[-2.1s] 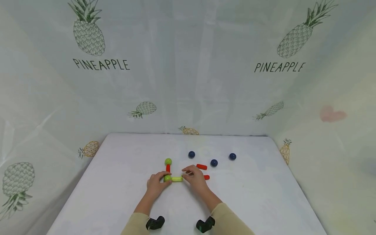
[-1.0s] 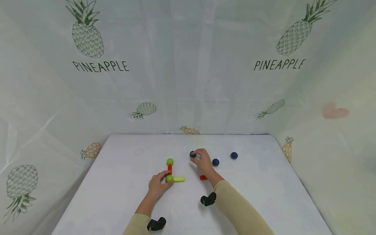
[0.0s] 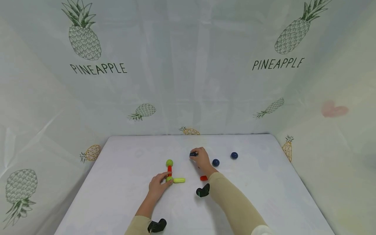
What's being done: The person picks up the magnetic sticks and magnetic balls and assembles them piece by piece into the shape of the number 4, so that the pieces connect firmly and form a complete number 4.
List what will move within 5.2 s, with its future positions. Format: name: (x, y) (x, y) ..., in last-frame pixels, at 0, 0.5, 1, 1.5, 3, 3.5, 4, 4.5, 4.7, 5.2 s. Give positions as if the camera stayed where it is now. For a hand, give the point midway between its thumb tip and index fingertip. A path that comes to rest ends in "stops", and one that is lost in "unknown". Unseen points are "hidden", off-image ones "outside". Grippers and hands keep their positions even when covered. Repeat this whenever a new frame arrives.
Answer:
dark blue magnetic ball: (193, 155) (193, 154) (194, 155) (193, 158) (189, 174) (188, 176) (188, 178) stops
right hand: (191, 157) (192, 156) (192, 156) (192, 160) (187, 177) (187, 180) (187, 181) (185, 182) stops

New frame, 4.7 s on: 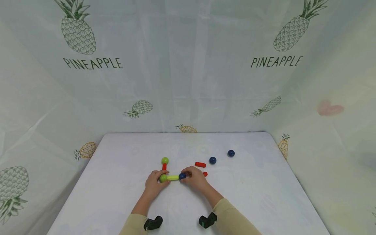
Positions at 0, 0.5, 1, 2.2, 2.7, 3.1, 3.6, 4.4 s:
red magnetic stick: (205, 174) (205, 174) (205, 174) (203, 175) (203, 175) (203, 176) (203, 175) (196, 169)
right hand: (181, 180) (180, 180) (183, 177) (199, 176) (199, 180) (200, 180) (200, 179) (193, 171)

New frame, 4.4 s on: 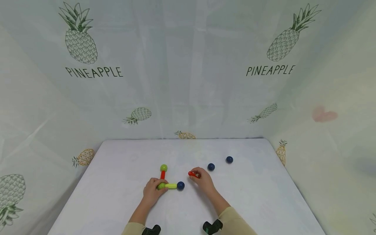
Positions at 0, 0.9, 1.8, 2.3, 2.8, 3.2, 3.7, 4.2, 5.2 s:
red magnetic stick: (194, 174) (187, 174) (184, 175) stops
right hand: (191, 177) (187, 173) (184, 173) (182, 172) (181, 173) (181, 174) (181, 174) (181, 173) (197, 168)

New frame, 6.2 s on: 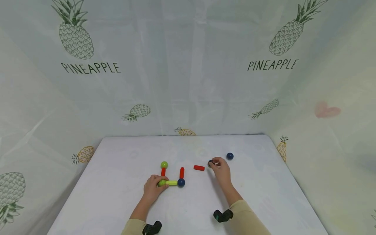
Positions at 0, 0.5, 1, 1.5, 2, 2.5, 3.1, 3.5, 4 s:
dark blue magnetic ball: (211, 163) (211, 163) (211, 163) (211, 163) (211, 164) (210, 162) (205, 161) (200, 160) (194, 162)
right hand: (212, 164) (214, 164) (213, 165) (213, 165) (213, 166) (211, 164) (206, 162) (201, 162) (195, 162)

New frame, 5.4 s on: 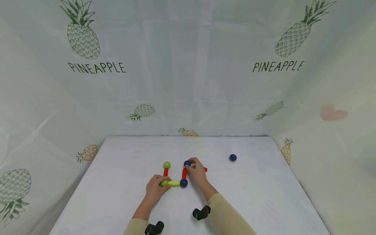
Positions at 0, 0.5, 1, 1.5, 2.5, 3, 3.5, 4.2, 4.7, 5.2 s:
left hand: (171, 187) (171, 186) (171, 187) (170, 186) (165, 183) (163, 182) (164, 182) (164, 182) (165, 184) (163, 185)
right hand: (187, 165) (186, 165) (186, 166) (185, 166) (186, 168) (186, 169) (186, 170) (187, 170) (196, 167) (202, 168)

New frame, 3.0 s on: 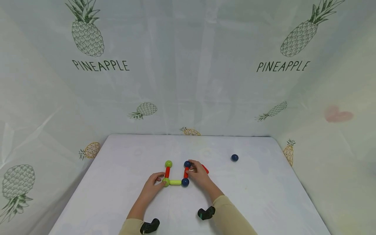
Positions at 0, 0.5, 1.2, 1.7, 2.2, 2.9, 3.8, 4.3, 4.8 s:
red magnetic stick: (206, 170) (206, 170) (206, 170) (206, 170) (206, 168) (206, 168) (205, 168) (203, 171) (199, 176)
right hand: (188, 168) (188, 169) (189, 169) (198, 167) (204, 168) (205, 170) (204, 170) (203, 173) (199, 177)

